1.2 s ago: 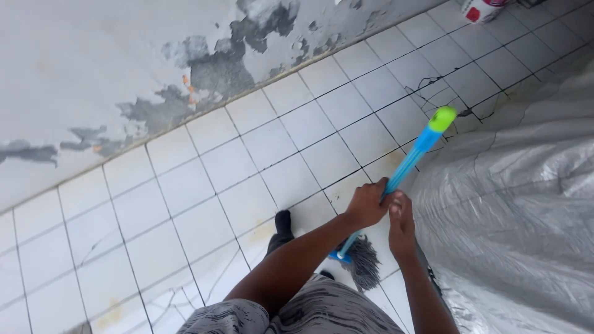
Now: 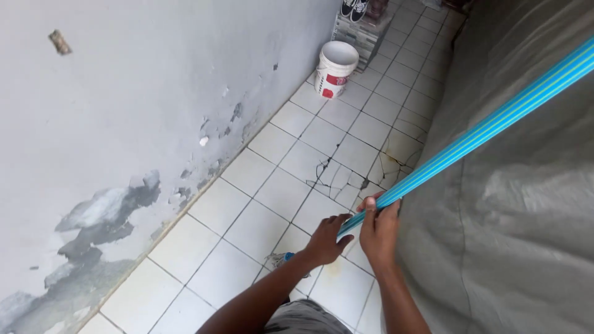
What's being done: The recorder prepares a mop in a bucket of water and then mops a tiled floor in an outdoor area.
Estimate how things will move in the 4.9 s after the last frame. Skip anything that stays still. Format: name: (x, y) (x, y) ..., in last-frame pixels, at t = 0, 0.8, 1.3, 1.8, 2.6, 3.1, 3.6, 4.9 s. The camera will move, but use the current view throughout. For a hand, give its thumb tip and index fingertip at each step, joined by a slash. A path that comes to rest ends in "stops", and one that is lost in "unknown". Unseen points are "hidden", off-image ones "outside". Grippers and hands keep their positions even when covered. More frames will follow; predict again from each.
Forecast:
mop with blue handle and green tip: (394, 194) outside outside outside outside outside outside outside
left hand: (351, 239)/(348, 215) (357, 2)/outside outside outside outside outside outside outside
right hand: (370, 198)/(374, 199) (361, 35)/(356, 32) (355, 26)/(355, 22) outside outside outside outside outside

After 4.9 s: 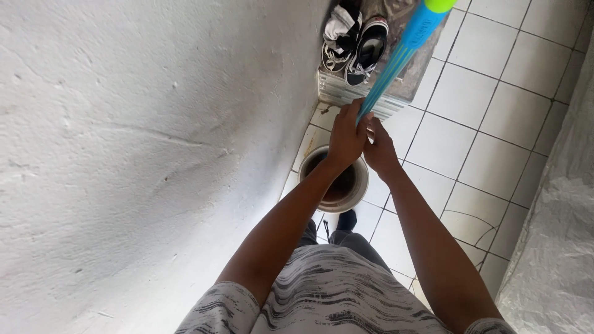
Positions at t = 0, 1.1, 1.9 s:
mop with blue handle and green tip: (367, 107) (377, 98) (361, 209)
left hand: (369, 113)/(367, 100) (386, 130)/(358, 80) (346, 295)/(320, 241)
right hand: (361, 134)/(360, 115) (401, 119)/(412, 88) (416, 301)/(418, 249)

